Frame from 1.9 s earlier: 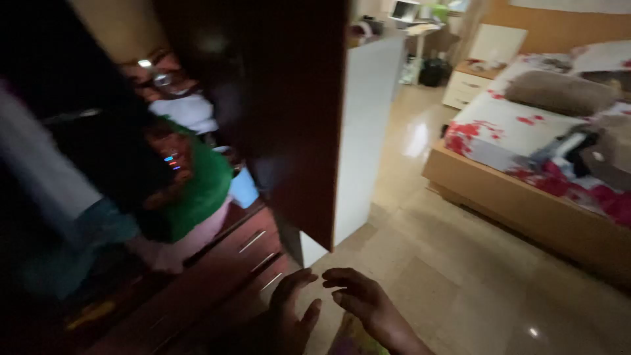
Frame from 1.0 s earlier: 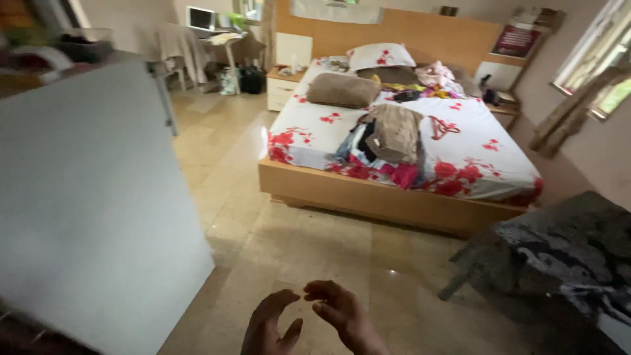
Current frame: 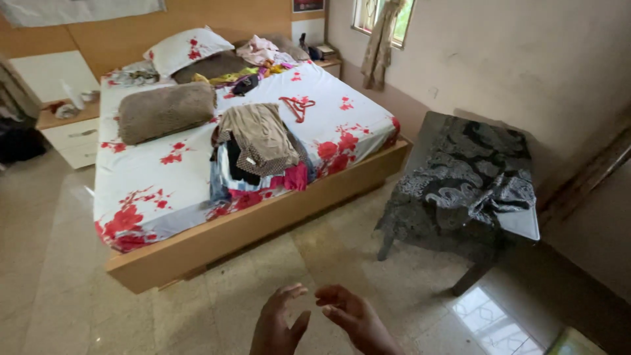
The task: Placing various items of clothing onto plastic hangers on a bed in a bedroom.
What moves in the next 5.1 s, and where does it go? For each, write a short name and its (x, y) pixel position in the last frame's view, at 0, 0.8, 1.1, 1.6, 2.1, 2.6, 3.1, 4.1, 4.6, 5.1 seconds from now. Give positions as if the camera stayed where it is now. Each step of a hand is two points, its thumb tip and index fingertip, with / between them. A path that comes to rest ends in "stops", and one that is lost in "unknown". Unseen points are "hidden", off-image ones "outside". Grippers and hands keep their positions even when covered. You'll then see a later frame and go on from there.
beige garment with checkered trim: (259, 136) (259, 136) (259, 136) (259, 136) (259, 136) (259, 136) (259, 136) (258, 108) (251, 132) (231, 114)
white plastic hanger: hidden hidden hidden (252, 109) (252, 109) (252, 109) (251, 105) (248, 98) (230, 81) (221, 65)
left hand: (310, 310)/(301, 288) (317, 187)/(310, 175) (302, 166)/(296, 156) (277, 127)/(273, 121) (272, 120)/(268, 116) (272, 123)/(261, 116) (273, 125)/(260, 122) (254, 54)/(258, 73) (227, 129)/(228, 132) (217, 104)/(219, 105)
right hand: (325, 307)/(318, 295) (324, 172)/(316, 171) (310, 159)/(304, 158) (290, 128)/(286, 127) (278, 109)/(277, 111) (275, 108)/(277, 108) (271, 109)/(272, 108) (268, 116)/(267, 116) (255, 105)/(255, 107) (246, 94)/(247, 97)

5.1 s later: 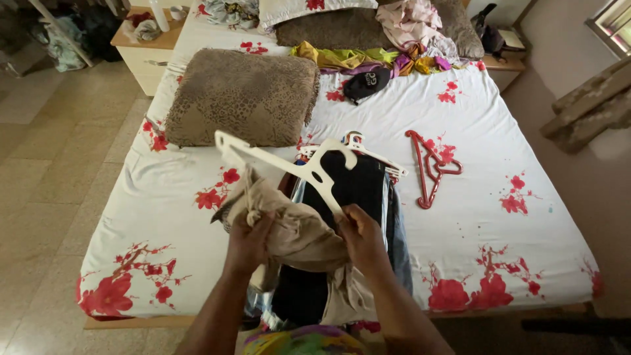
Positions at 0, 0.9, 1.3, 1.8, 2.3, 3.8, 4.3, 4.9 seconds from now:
beige garment with checkered trim: (294, 237) (160, 209) (191, 232) (264, 242) (278, 235) (289, 258) (296, 248) (304, 235)
white plastic hanger: (301, 176) (360, 197) (369, 198) (350, 209) stops
left hand: (273, 216)/(277, 212) (77, 203)/(74, 183) (112, 190)/(108, 180) (228, 178)/(239, 172) (251, 183)/(256, 179) (301, 218)/(292, 200) (277, 202)/(289, 201) (267, 220)/(274, 197)
right hand: (337, 218)/(337, 223) (377, 216)/(378, 221) (378, 214)/(377, 218) (327, 235)/(329, 212) (324, 194)/(313, 196) (349, 185)/(336, 176) (362, 182)/(362, 178) (410, 164)/(412, 159)

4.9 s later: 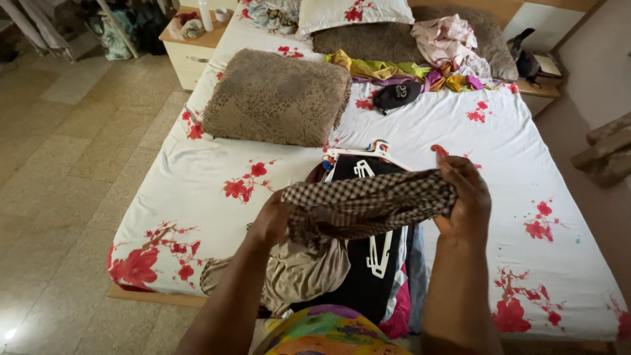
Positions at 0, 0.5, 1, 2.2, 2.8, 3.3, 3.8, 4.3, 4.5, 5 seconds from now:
beige garment with checkered trim: (330, 232) (305, 254) (308, 250) (309, 245) (314, 244) (314, 241) (310, 242) (317, 244) stops
left hand: (299, 212)/(307, 191) (358, 250)/(351, 205) (318, 197)/(323, 177) (315, 211)/(315, 209) (314, 221)/(311, 215) (316, 216)/(311, 208) (308, 211)/(317, 204) (326, 233)/(321, 225) (313, 213)/(320, 211) (331, 238)/(330, 226)
right hand: (447, 168)/(449, 163) (396, 177)/(393, 170) (347, 219)/(358, 178) (348, 211)/(344, 204) (359, 207)/(350, 197) (365, 212)/(356, 197) (331, 228)/(330, 215) (361, 211)/(348, 207) (342, 222)/(340, 212) (358, 204)/(346, 202)

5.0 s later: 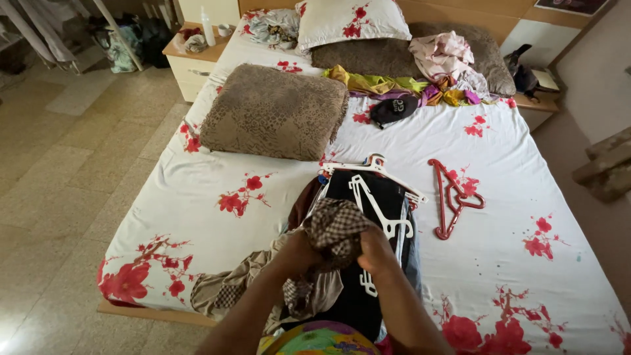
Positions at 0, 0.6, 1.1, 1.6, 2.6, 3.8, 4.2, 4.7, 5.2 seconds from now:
beige garment with checkered trim: (311, 261) (313, 259) (306, 264) (308, 259) (304, 265) (316, 257) (321, 249) (307, 262) (314, 258)
left hand: (324, 255)/(325, 242) (321, 243)/(324, 234) (310, 234)/(315, 221) (311, 235)/(311, 225) (299, 215)/(327, 205) (311, 231)/(301, 223) (271, 217)/(263, 213) (308, 210)/(322, 209) (299, 236)/(293, 215)
right hand: (353, 221)/(341, 218) (350, 225)/(340, 218) (334, 246)/(328, 235) (347, 235)/(342, 223) (342, 230)/(334, 222) (397, 210)/(394, 198) (451, 199)/(447, 188) (333, 243)/(328, 213) (382, 205)/(380, 197)

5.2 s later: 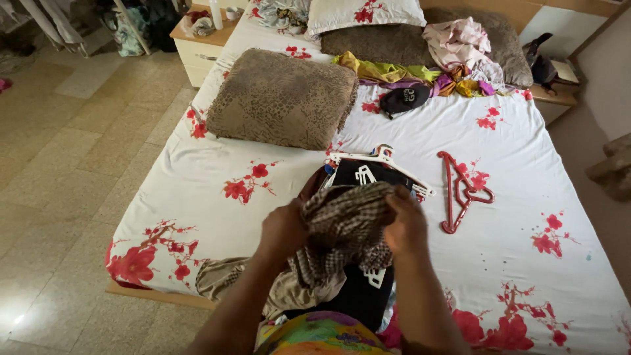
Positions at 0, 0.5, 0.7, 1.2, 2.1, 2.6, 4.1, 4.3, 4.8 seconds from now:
beige garment with checkered trim: (320, 247) (321, 248) (320, 253) (322, 250) (314, 257) (312, 258) (341, 261) (340, 263) (321, 259)
left hand: (306, 224)/(301, 203) (304, 199)/(322, 200) (313, 197)/(330, 199) (326, 245)/(317, 231) (314, 204)/(330, 213) (307, 213)/(321, 220) (340, 230)/(341, 228) (346, 237)/(337, 228) (316, 221)/(325, 224)
right hand: (392, 196)/(390, 188) (384, 198)/(382, 190) (350, 219)/(349, 204) (387, 196)/(379, 193) (348, 219)/(340, 213) (335, 233)/(336, 227) (370, 260)/(367, 256) (397, 229)/(375, 232) (355, 238)/(353, 224)

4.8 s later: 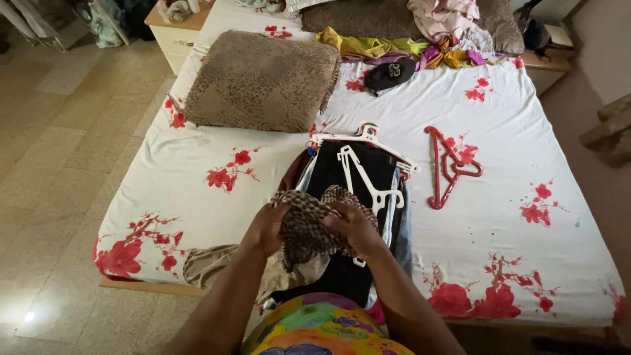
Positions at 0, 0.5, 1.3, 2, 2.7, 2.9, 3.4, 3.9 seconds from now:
beige garment with checkered trim: (296, 242) (290, 242) (306, 236) (302, 233) (304, 226) (310, 227) (303, 230) (293, 240)
left hand: (289, 204)/(300, 206) (305, 229)/(309, 214) (318, 222)/(317, 207) (314, 198)/(326, 205) (305, 189)/(325, 197) (305, 193)/(317, 193) (258, 175)/(266, 181) (358, 253)/(353, 255)
right hand: (327, 218)/(327, 205) (342, 201)/(329, 197) (349, 202)/(339, 188) (338, 193)/(327, 196) (349, 190)/(337, 189) (362, 184)/(356, 183) (403, 184)/(397, 183) (336, 217)/(331, 209)

